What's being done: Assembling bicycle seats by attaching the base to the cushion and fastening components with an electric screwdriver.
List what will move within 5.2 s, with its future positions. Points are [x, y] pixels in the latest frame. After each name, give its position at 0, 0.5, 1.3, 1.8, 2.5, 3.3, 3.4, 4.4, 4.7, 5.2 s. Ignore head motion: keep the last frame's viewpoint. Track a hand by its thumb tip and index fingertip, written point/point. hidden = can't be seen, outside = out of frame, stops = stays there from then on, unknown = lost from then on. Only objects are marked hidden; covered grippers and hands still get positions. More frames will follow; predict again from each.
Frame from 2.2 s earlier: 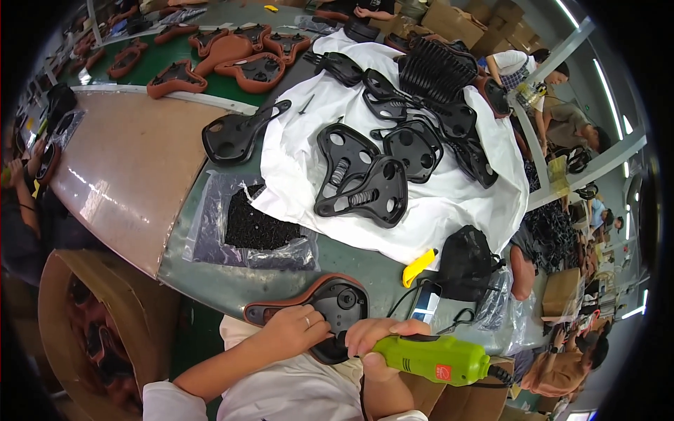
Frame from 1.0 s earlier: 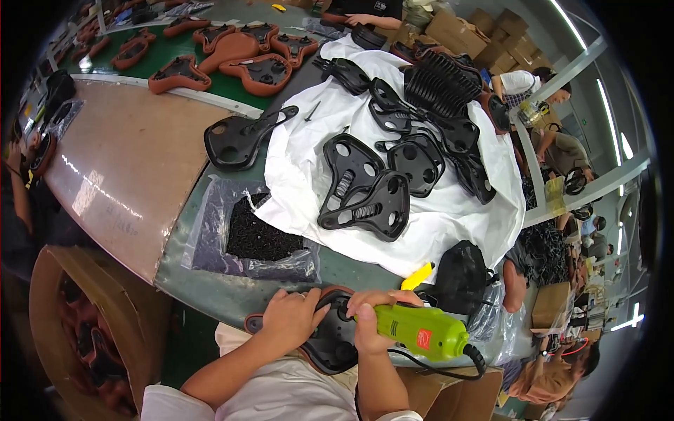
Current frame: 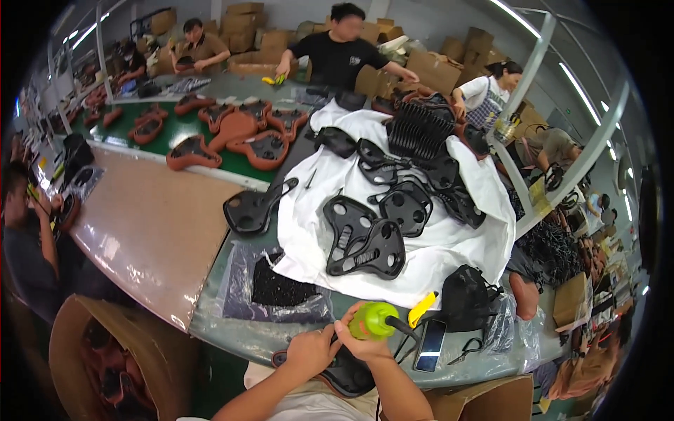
green electric screwdriver: [375, 321] [453, 419] hidden hidden hidden hidden hidden [494, 401] [492, 414] [497, 418]
brown seat cushion: [263, 148] [263, 148] [263, 148] [263, 148] [263, 148] [263, 146] [270, 151] [388, 349] [386, 355] [384, 359]
black plastic seat base plate: [375, 250] [375, 250] [375, 250] [375, 250] [375, 250] [375, 250] [375, 250] [375, 250] [380, 248] [370, 344]
left hand: [341, 342]/[329, 337] [306, 378]/[300, 347] [296, 287]/[286, 284] [279, 282]/[272, 279] [348, 377]/[343, 370] [247, 169]/[243, 152] [262, 177]/[259, 163] [367, 348]/[364, 343] [350, 267]/[350, 251] [326, 350]/[326, 324]
right hand: [334, 326]/[344, 316] outside/[402, 406] outside [382, 418]/[400, 408] [368, 386]/[378, 382] [412, 372]/[409, 372] [420, 373]/[416, 374] [464, 397]/[487, 380] [465, 410]/[485, 395] [474, 408]/[488, 396]

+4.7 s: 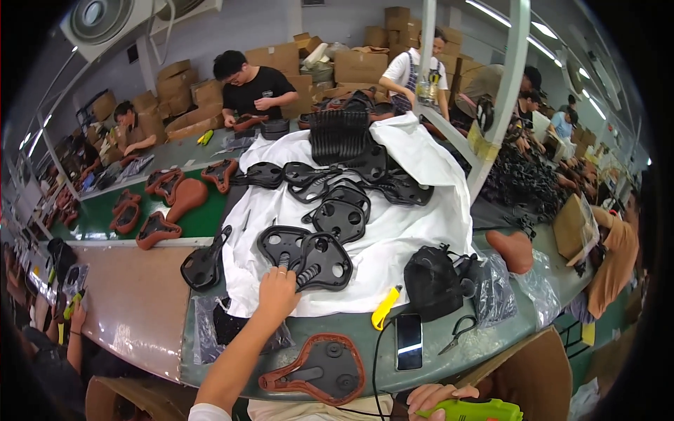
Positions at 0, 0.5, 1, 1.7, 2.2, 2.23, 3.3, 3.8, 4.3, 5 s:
green electric screwdriver: [474, 412] [480, 416] [382, 419] [304, 400] [308, 392] [314, 396] [376, 379] [400, 380] [401, 384] [392, 392]
brown seat cushion: [321, 370] [326, 373] [304, 370] [317, 366] [320, 361] [320, 360] [293, 368] [297, 369] [299, 370] [293, 371]
black plastic seat base plate: [320, 264] [331, 359] [320, 366] [333, 360] [334, 357] [334, 356] [298, 369] [303, 370] [304, 369] [297, 371]
left hand: [299, 291]/[292, 276] [293, 374]/[285, 350] [285, 392]/[280, 371] [305, 394]/[302, 376] [303, 395]/[296, 374] [303, 396]/[295, 375] [248, 326]/[243, 325] [317, 388]/[309, 384] [324, 399]/[324, 390] [262, 325]/[254, 329]
right hand: [434, 413]/[460, 391] [441, 411]/[463, 392] [337, 420]/[359, 392] [273, 397]/[275, 378] [271, 393]/[274, 384] [270, 395]/[272, 386] [327, 376]/[349, 356] [343, 378]/[371, 360] [344, 391]/[370, 367] [339, 387]/[363, 369]

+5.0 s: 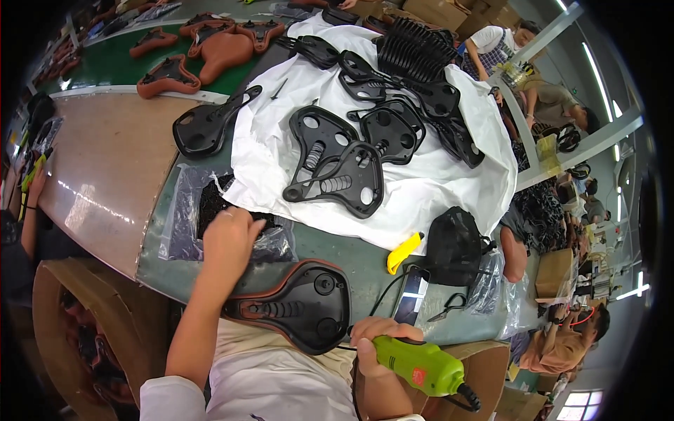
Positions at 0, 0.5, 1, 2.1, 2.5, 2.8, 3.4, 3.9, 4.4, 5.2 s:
green electric screwdriver: [419, 365] [399, 363] [435, 355] [408, 310] [425, 348] [423, 354] [426, 344] [405, 281] [379, 268] [379, 243]
brown seat cushion: [300, 306] [304, 302] [305, 299] [296, 293] [294, 296] stops
black plastic seat base plate: [305, 308] [313, 305] [313, 302] [308, 297] [301, 299] [300, 299] [301, 296] [293, 299] [293, 299] [298, 295]
left hand: [261, 226]/[249, 228] [322, 326]/[314, 319] [322, 332]/[319, 323] [313, 299]/[305, 294] [294, 272]/[284, 269] [267, 256]/[257, 256] [308, 327]/[297, 320] [242, 223]/[236, 220] [241, 212]/[234, 212] [329, 333]/[310, 330]
right hand: [355, 341]/[393, 329] [340, 340]/[364, 327] [357, 353]/[400, 322] [344, 289]/[376, 279] [349, 331]/[395, 302] [346, 335]/[391, 311] [344, 338]/[389, 309] [335, 260]/[372, 244] [314, 254]/[343, 240] [316, 245]/[344, 221]

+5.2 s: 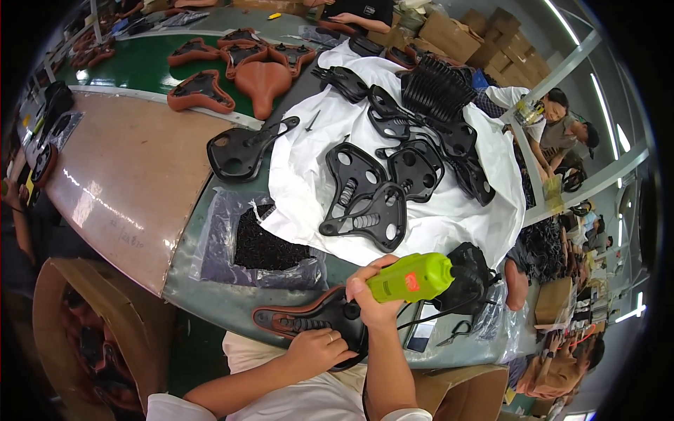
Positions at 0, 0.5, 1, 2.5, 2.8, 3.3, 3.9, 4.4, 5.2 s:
green electric screwdriver: [409, 279] [389, 309] [437, 349] [382, 409] [400, 417] hidden hidden hidden [446, 368]
brown seat cushion: [321, 321] [318, 325] [328, 323] [325, 321] [319, 315] [374, 333] hidden hidden hidden
black plastic seat base plate: [329, 321] [326, 325] [336, 324] [333, 323] [328, 318] [380, 327] hidden hidden hidden
left hand: [353, 356]/[336, 352] [349, 340]/[340, 335] [337, 347]/[334, 342] [330, 364]/[340, 332] [322, 361]/[337, 325] [346, 347]/[339, 317] [281, 250]/[278, 249] [278, 248]/[275, 242] [278, 250]/[270, 248]
right hand: [353, 279]/[378, 259] [335, 297]/[357, 281] [372, 343]/[403, 321] [325, 388]/[344, 376] [337, 413]/[352, 403] outside outside outside/[427, 403] [401, 366]/[417, 346]

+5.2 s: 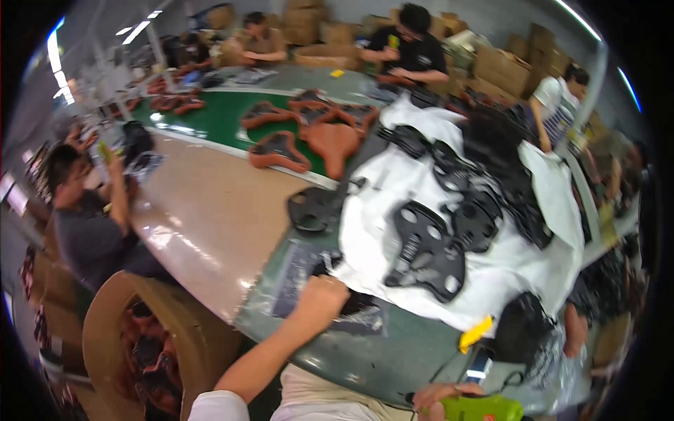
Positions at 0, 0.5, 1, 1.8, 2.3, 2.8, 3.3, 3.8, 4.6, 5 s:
green electric screwdriver: [479, 409] [476, 415] outside outside [473, 419] [477, 409] [501, 396] [506, 411] outside outside
brown seat cushion: [332, 142] [332, 142] [332, 142] [332, 142] [332, 142] [332, 142] [332, 142] [339, 141] [408, 371] [414, 371]
left hand: [345, 297]/[338, 295] [339, 292]/[332, 289] [366, 371]/[372, 363] [369, 362]/[369, 358] [386, 397]/[383, 391] [392, 396]/[388, 389] [361, 204]/[354, 189] [338, 140]/[339, 152] [358, 383]/[372, 348] [404, 286]/[399, 266]
right hand: [437, 405]/[456, 388] [420, 406]/[461, 385] [429, 414]/[461, 396] outside/[469, 403] [421, 406]/[455, 393] [422, 401]/[443, 387] [452, 399]/[471, 386] [465, 401]/[493, 391] [487, 416]/[507, 405] outside

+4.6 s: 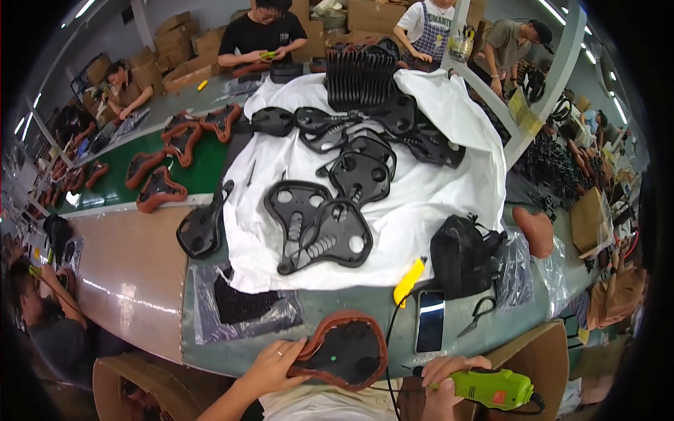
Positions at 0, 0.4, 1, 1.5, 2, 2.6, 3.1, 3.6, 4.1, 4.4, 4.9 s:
green electric screwdriver: [488, 387] [484, 410] [496, 414] outside [324, 403] [309, 370] [411, 415] [413, 372] [427, 390] [443, 390] [440, 398]
brown seat cushion: [341, 352] [334, 355] [342, 354] [332, 352] [331, 344] [339, 336] [310, 359] [316, 356] [316, 356] [319, 355] [320, 351]
black plastic seat base plate: [334, 237] [331, 239] [349, 334] [346, 345] [347, 337] [354, 330] [317, 359] [321, 358] [321, 358] [326, 357] [326, 352]
left hand: [308, 376]/[303, 339] [305, 269]/[291, 252] [313, 361]/[301, 332] [302, 374]/[295, 351] [308, 376]/[303, 351] [308, 375]/[301, 352] [283, 379]/[273, 354] [255, 302]/[251, 301] [262, 322]/[257, 325] [330, 377]/[320, 375] [351, 388]/[347, 383]
right hand: [445, 379]/[470, 357] [441, 405]/[470, 377] [459, 406]/[485, 379] outside/[430, 382] [285, 402]/[301, 375] [271, 376]/[270, 362] [345, 399]/[373, 378] [359, 363]/[387, 347] [362, 381]/[393, 358] [379, 389]/[410, 369] [386, 405]/[410, 377]

